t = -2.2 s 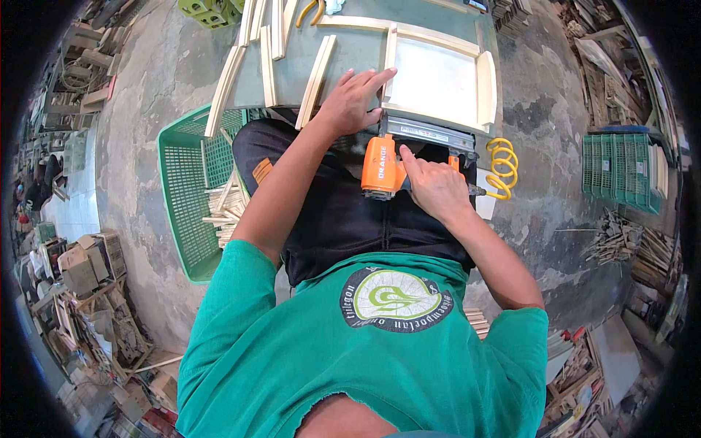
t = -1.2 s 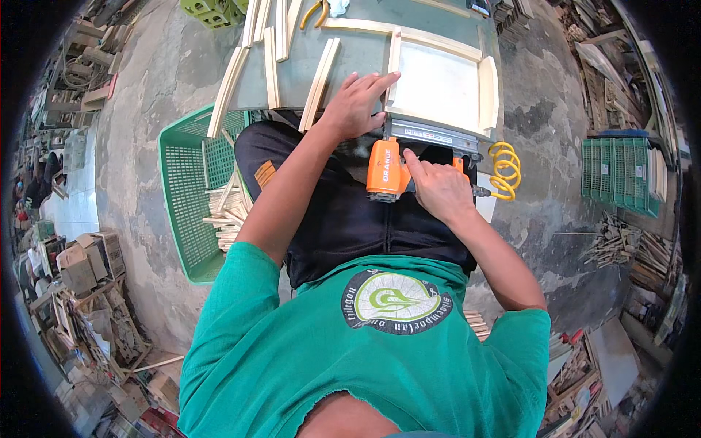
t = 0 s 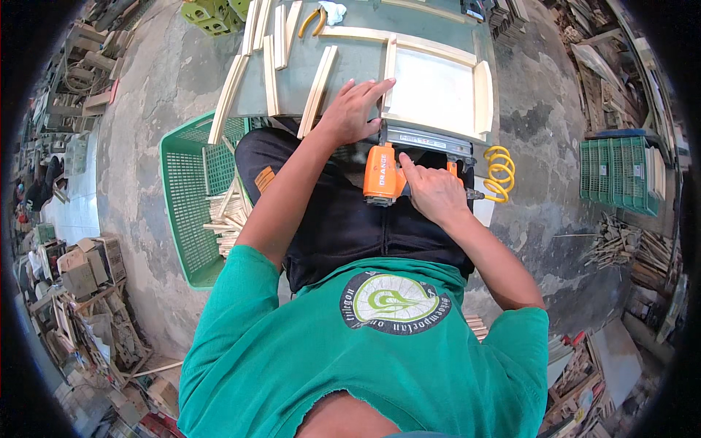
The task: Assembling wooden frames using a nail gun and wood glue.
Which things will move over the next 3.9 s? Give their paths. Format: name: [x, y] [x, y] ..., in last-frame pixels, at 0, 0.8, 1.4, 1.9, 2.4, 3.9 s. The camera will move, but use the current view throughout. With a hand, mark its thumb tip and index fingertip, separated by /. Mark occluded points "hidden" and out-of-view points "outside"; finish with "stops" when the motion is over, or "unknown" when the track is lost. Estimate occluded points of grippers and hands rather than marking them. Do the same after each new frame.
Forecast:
orange pneumatic nail gun: [409, 168] [484, 53] [434, 20] stops
small bunch of wooden strips: [280, 37] [280, 37] [280, 37] [279, 26] [274, 21] [388, 71]
left hand: [376, 120]/[392, 79] [376, 124]/[388, 83] [376, 126]/[389, 88] [290, 47]/[276, 47] [273, 40]/[265, 42] [404, 80]/[392, 64]
right hand: [410, 179]/[406, 158] [491, 86]/[492, 41] [428, 36]/[430, 9] [490, 83]/[496, 74] [493, 131]/[494, 124] [424, 139]/[421, 135]

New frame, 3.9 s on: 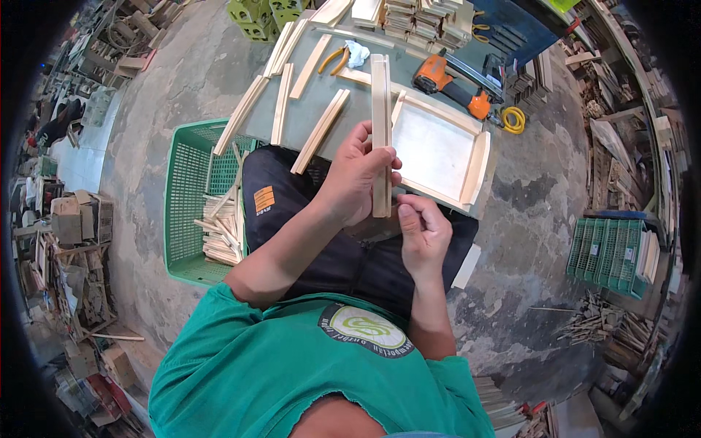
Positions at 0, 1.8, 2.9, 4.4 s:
small bunch of wooden strips: [381, 134] [400, 224] [308, 56] [285, 68]
left hand: [392, 146]/[388, 126] [385, 240]/[391, 233] [300, 76]/[303, 75] [296, 84]/[298, 86]
right hand: [399, 205]/[398, 200] [447, 197]/[437, 213] [382, 233]/[382, 237] [375, 230]/[388, 247]

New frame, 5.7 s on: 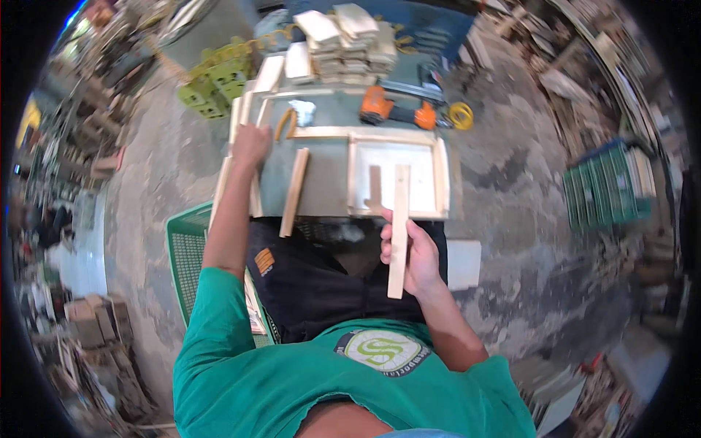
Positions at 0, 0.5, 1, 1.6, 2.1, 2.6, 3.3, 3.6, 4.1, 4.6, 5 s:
wooden tray frame with white base: [394, 174] [394, 174] [393, 170] [386, 142] [385, 171] stops
small white glue bag: [303, 112] [303, 112] [303, 112] [303, 112] [303, 112] [303, 112] [303, 112] [304, 106] [356, 221] [385, 204] [357, 184]
small bunch of wooden strips: [262, 118] [258, 138] stops
flat pale wooden strip: [400, 231] [354, 218] [372, 252] [375, 207] stops
left hand: [266, 127]/[256, 134] [345, 254]/[349, 244] [354, 269]/[353, 255] [345, 212]/[330, 191] [335, 209]/[327, 200] [335, 206]/[332, 207] [305, 133]/[298, 136] [309, 116]/[302, 114] [360, 249]/[349, 236] [250, 245]/[250, 244] [249, 240]/[247, 243]
right hand: [409, 220]/[384, 213] [379, 217]/[384, 203] [443, 161]/[447, 160] [436, 167]/[444, 160] [434, 204]/[443, 200] [424, 203]/[425, 201] [396, 253]/[404, 266] [385, 266]/[393, 274] [372, 223]/[364, 209] [405, 171]/[382, 176] [351, 176]/[354, 170]

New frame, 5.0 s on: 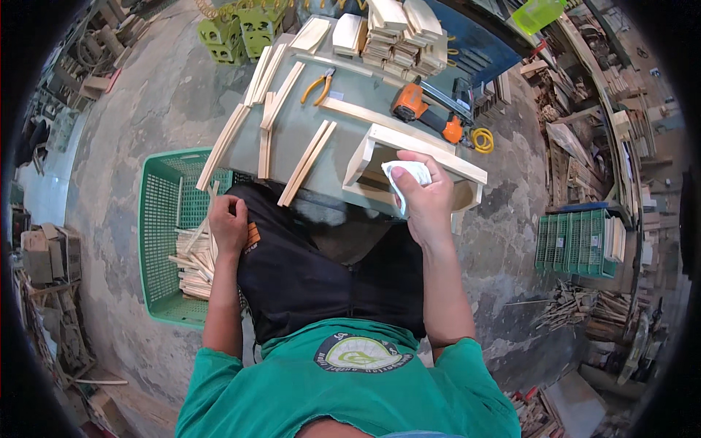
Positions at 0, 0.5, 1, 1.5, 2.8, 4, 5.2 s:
small white glue bag: [405, 177] [393, 162] [393, 160] [392, 160] [493, 214] [488, 207] [334, 242]
left hand: [240, 201]/[237, 204] [242, 200]/[239, 204] [242, 198]/[238, 202] [243, 199]/[239, 202] [238, 199]/[236, 202] [236, 197]/[234, 203] [302, 181]/[292, 168]
right hand: [396, 167]/[396, 161] [378, 156]/[381, 150] [380, 156]/[383, 151] [379, 157]/[383, 152] [480, 196]/[483, 195] [479, 198]/[480, 196] [340, 236]/[334, 219]

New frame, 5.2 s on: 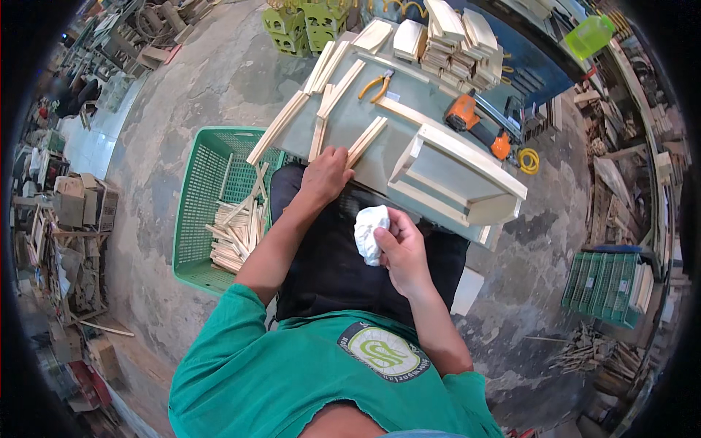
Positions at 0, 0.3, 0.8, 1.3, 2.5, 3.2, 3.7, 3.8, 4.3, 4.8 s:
small white glue bag: [371, 232] [349, 170] [342, 138] stops
curved pale wooden strip: [360, 148] [333, 134] [353, 134] [445, 202] [468, 176] [464, 178] [464, 179] [464, 178] [469, 183] [480, 186]
left hand: [350, 173]/[342, 158] [320, 141]/[314, 144] [324, 177]/[321, 161] [391, 226]/[397, 201] [408, 141]/[406, 142] [407, 145]/[402, 147] [404, 142]/[399, 145] [405, 143]/[397, 138] [503, 218]/[513, 211] [498, 215]/[506, 210]
right hand: [378, 226]/[375, 211] [349, 169]/[359, 157] [331, 158]/[329, 156] [515, 190]/[512, 175] [517, 214]/[517, 211] [518, 215]/[518, 213] [516, 214]/[516, 212] [515, 215]/[515, 211] [493, 215]/[507, 210] [490, 215]/[508, 212]

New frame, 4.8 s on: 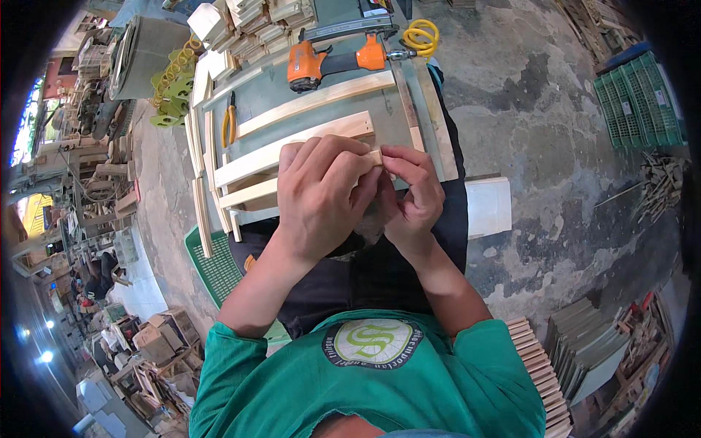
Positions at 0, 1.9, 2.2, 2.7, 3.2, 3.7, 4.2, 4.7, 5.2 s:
curved pale wooden strip: [296, 180] [340, 147] [317, 158] [357, 135] [300, 176] [297, 182] stops
left hand: [372, 173]/[364, 167] [240, 205]/[221, 193] [251, 198]/[236, 181] [243, 201]/[226, 189] [343, 192]/[335, 173] [372, 175]/[364, 169] [370, 173]/[362, 172] [363, 185]/[356, 173] [340, 186]/[336, 171]
right hand: [376, 171]/[384, 156] [412, 155]/[423, 138] [423, 152]/[436, 135] [425, 152]/[436, 135] [392, 164]/[402, 148] [377, 175]/[387, 158] [375, 179]/[383, 161] [383, 174]/[395, 152] [394, 168]/[385, 156]

